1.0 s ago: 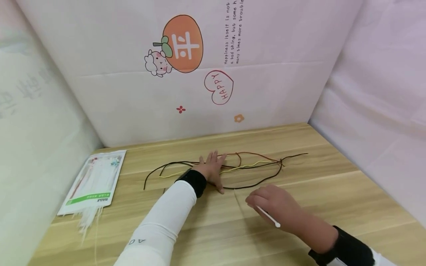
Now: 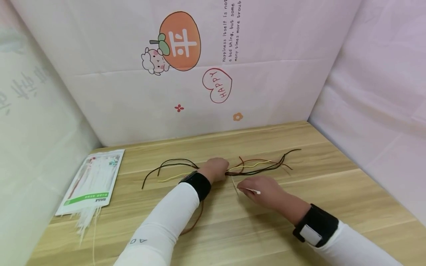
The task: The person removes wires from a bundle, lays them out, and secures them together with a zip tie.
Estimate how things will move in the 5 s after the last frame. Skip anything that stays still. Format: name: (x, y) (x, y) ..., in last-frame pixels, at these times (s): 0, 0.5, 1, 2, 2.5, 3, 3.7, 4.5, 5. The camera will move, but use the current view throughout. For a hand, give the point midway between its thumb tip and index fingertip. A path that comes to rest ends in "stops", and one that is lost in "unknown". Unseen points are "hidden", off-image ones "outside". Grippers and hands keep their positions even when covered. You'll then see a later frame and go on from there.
white zip tie: (238, 188) (234, 188) (234, 182) (233, 181) (229, 176) (232, 174) (236, 169) (238, 172) (238, 173)
left hand: (225, 174) (224, 175) (226, 178) (232, 164) (230, 153) (235, 148) (240, 155) stops
right hand: (244, 190) (240, 190) (242, 191) (242, 192) (237, 190) (238, 170) (240, 153) (238, 156) (237, 157)

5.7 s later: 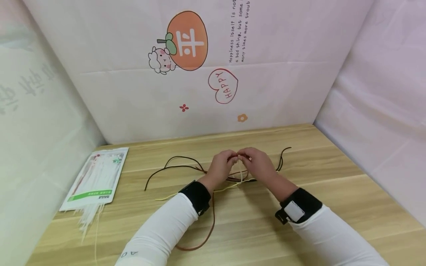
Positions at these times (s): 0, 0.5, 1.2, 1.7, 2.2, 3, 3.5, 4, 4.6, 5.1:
left hand: (243, 158) (242, 159) (241, 163) (240, 161) (241, 165) (242, 166) (239, 167) (241, 166) (239, 170) (242, 172)
right hand: (243, 156) (241, 158) (244, 159) (240, 161) (242, 162) (241, 164) (238, 167) (241, 166) (242, 171) (239, 169)

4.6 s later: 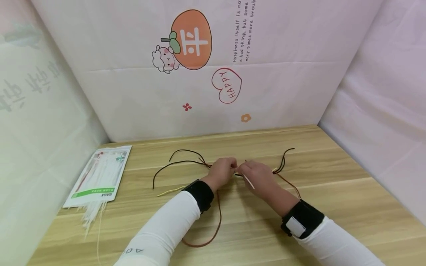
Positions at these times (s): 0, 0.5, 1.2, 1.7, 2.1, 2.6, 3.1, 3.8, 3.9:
white zip tie: (240, 174) (244, 169) (245, 175) (247, 182) (250, 188) (239, 190) (235, 188) (241, 191) (242, 191)
right hand: (245, 172) (242, 170) (245, 172) (248, 177) (247, 180) (249, 180) (243, 177) stops

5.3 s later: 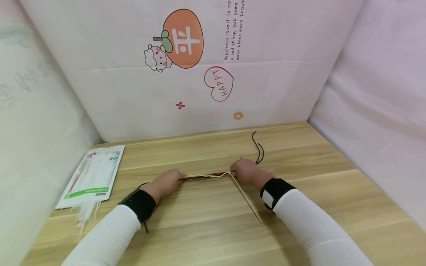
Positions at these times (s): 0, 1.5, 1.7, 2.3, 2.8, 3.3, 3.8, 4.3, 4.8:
bundle of black, red and yellow wires: (222, 174) (219, 176) (219, 176) (223, 176) (224, 175) (223, 171) (221, 167) (219, 162) (220, 162)
left hand: (188, 181) (129, 176) (154, 152) (226, 178) (229, 179) (226, 175) (222, 171) (221, 165) (221, 166)
right hand: (239, 175) (239, 177) (238, 177) (239, 178) (238, 176) (237, 172) (235, 167) (234, 164) (231, 161)

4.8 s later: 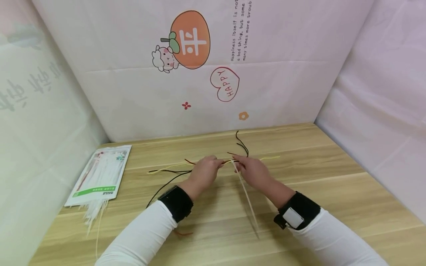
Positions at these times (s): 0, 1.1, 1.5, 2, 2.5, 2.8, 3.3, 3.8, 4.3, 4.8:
white zip tie: (244, 189) (227, 189) (229, 188) (231, 189) (232, 191) (232, 193) (234, 193) (234, 196) (233, 198) (228, 201)
right hand: (238, 161) (231, 167) (231, 165) (232, 164) (233, 169) (230, 172) (230, 175) (229, 177) (228, 180) (225, 184)

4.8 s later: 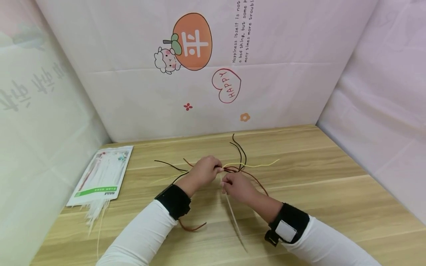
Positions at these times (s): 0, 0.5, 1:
white zip tie: (229, 202) (217, 198) (209, 195)
bundle of black, red and yellow wires: (221, 168) (217, 170) (213, 173)
left hand: (226, 170) (223, 174) (219, 175)
right hand: (226, 185) (225, 184) (229, 175)

